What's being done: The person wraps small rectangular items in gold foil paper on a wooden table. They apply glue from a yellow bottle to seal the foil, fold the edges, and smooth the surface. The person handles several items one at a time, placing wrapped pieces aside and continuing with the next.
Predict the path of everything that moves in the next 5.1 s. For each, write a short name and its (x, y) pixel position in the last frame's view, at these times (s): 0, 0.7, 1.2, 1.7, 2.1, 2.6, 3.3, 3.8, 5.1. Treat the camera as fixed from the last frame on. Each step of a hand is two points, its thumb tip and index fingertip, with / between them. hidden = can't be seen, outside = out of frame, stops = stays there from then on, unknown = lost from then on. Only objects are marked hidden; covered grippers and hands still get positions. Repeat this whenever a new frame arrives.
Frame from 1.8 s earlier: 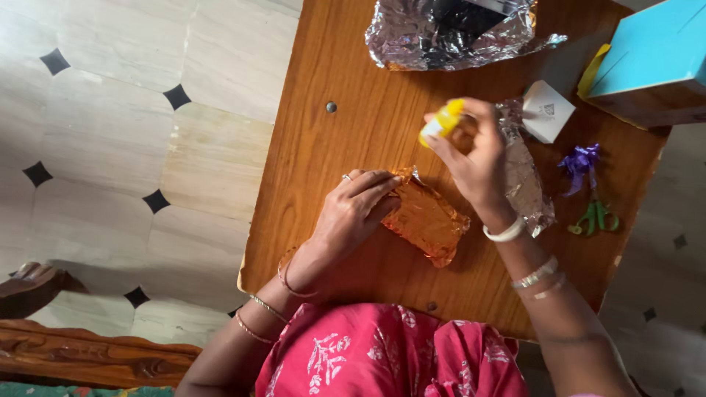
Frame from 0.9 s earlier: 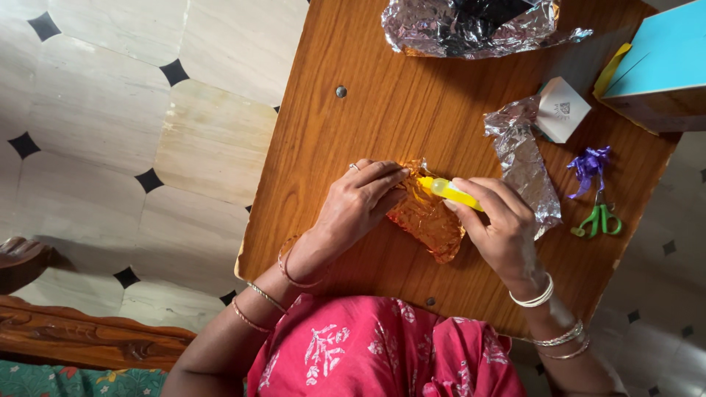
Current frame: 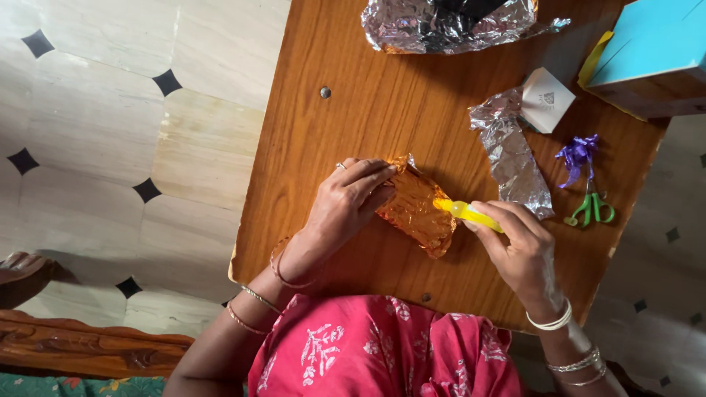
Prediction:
yellow glue bottle: (470, 214) (465, 200) (474, 149) (438, 95) (424, 101) stops
gold foil-wrapped rectangular item: (413, 206) (415, 205) (417, 206) (418, 203) (417, 203) (416, 202) (413, 205) (416, 206) (395, 197)
left hand: (393, 190)/(392, 169) (393, 190)/(392, 169) (391, 190)/(391, 167) (394, 188)/(394, 165) (393, 188)/(393, 165) (392, 187)/(392, 164) (391, 190)/(392, 169) (391, 190)/(393, 171) (390, 183)/(395, 146)
right hand: (471, 221)/(479, 202) (466, 210)/(471, 192) (458, 156)/(486, 115) (417, 108)/(434, 75) (406, 114)/(425, 93) (440, 137)/(467, 94) (416, 212)/(413, 177) (451, 238)/(452, 211) (408, 178)/(408, 164)

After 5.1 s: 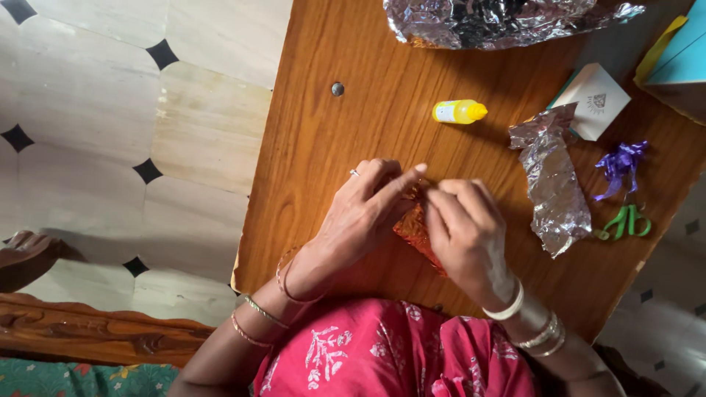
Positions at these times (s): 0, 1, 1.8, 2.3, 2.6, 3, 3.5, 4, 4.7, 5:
gold foil-wrapped rectangular item: (415, 221) (393, 190) (395, 190) (407, 188) (415, 184) (412, 182) (417, 182) (418, 160) (421, 151) (419, 149)
left hand: (410, 204)/(418, 167) (374, 205)/(391, 160) (385, 211)/(400, 163) (390, 210)/(409, 168) (378, 199)/(402, 169) (387, 208)/(400, 168) (386, 205)/(401, 167) (390, 169)/(399, 146) (396, 105)/(398, 91) (395, 108)/(391, 98)
right hand: (430, 199)/(431, 186) (411, 223)/(409, 192) (416, 193)/(411, 179) (434, 195)/(437, 167) (438, 206)/(448, 172) (453, 215)/(463, 177) (478, 184)/(485, 162) (460, 151)/(469, 122) (454, 153)/(443, 134) (426, 197)/(444, 135)

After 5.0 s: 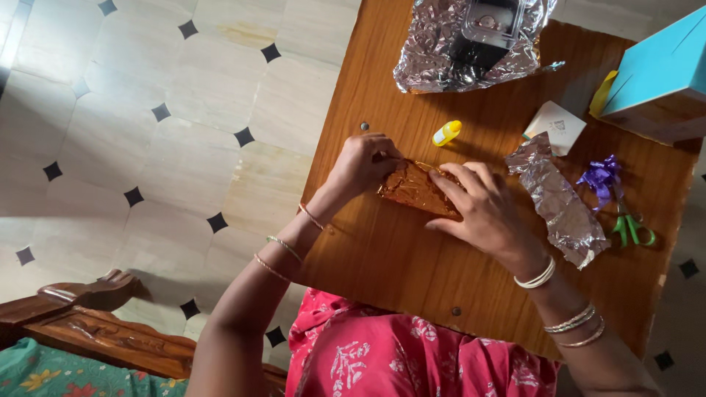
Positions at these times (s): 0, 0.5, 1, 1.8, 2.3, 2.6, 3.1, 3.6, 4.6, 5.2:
gold foil-wrapped rectangular item: (420, 191) (421, 191) (420, 206) (421, 203) (419, 202) (416, 202) (415, 200) (414, 199) (420, 202) (434, 202)
left hand: (401, 164)/(397, 158) (390, 206)/(399, 170) (397, 225)/(406, 195) (396, 221)/(402, 197) (387, 206)/(394, 187) (392, 206)/(387, 180) (391, 198)/(386, 167) (398, 203)/(392, 172) (389, 171)/(397, 152) (419, 171)/(438, 147)
right hand: (429, 228)/(435, 174) (437, 220)/(432, 177) (443, 223)/(424, 190) (432, 212)/(412, 198) (434, 207)/(408, 187) (426, 213)/(403, 197) (434, 208)/(409, 198) (435, 210)/(409, 202) (417, 228)/(408, 209) (435, 228)/(431, 216)

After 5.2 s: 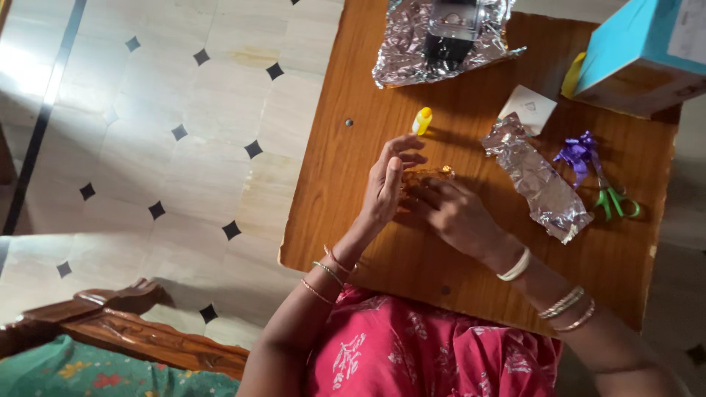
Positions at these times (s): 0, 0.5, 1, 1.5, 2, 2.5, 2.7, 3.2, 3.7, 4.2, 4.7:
left hand: (395, 159)/(414, 137) (429, 167)/(432, 163) (441, 187)/(443, 173) (441, 184)/(446, 173) (451, 184)/(446, 173) (448, 179)/(442, 175) (448, 178)/(443, 173) (446, 179)/(447, 164) (442, 178)/(448, 168) (446, 179)/(447, 168) (447, 173)/(444, 165)
right hand: (423, 216)/(418, 205) (459, 174)/(459, 152) (455, 172)/(451, 165) (466, 179)/(460, 160) (457, 178)/(455, 170) (451, 188)/(448, 181) (452, 189)/(449, 185) (453, 183)/(449, 178) (454, 180)/(455, 172) (452, 177)/(457, 170) (456, 172)/(462, 166)

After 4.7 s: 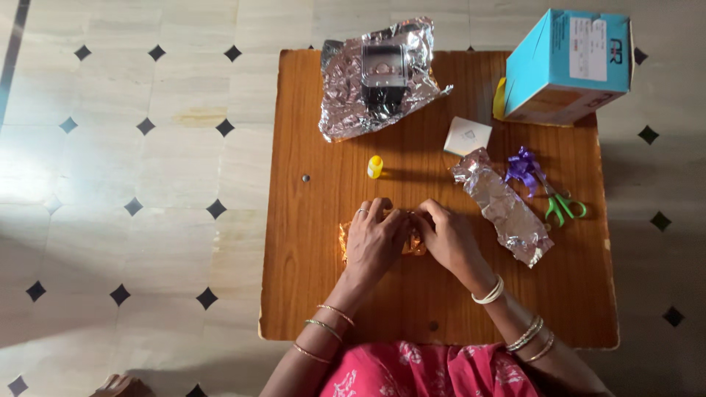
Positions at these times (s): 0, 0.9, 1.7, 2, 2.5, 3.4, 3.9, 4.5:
right hand: (416, 218)/(420, 211) (415, 208)/(411, 203) (416, 212)/(414, 199) (424, 213)/(419, 206) (419, 217)/(420, 221) (415, 227)/(412, 223) (414, 233)/(410, 228) (445, 245)/(441, 233)

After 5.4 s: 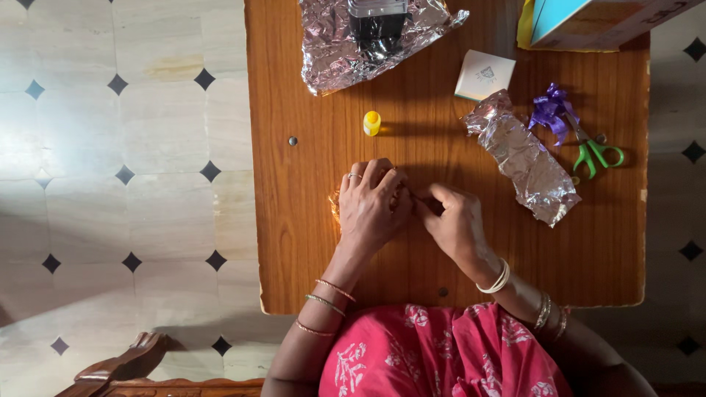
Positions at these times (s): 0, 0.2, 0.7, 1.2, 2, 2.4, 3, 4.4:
left hand: (404, 192)/(400, 180) (404, 188)/(402, 181) (397, 192)/(403, 183) (410, 186)/(402, 178) (400, 178)/(403, 168) (396, 178)/(394, 159) (398, 173)/(393, 165) (401, 190)/(407, 171)
right hand: (417, 200)/(418, 194) (421, 208)/(416, 196) (427, 233)/(408, 215) (424, 230)/(412, 213) (424, 197)/(422, 182) (415, 191)/(416, 185) (415, 171)/(413, 163) (422, 177)/(417, 169)

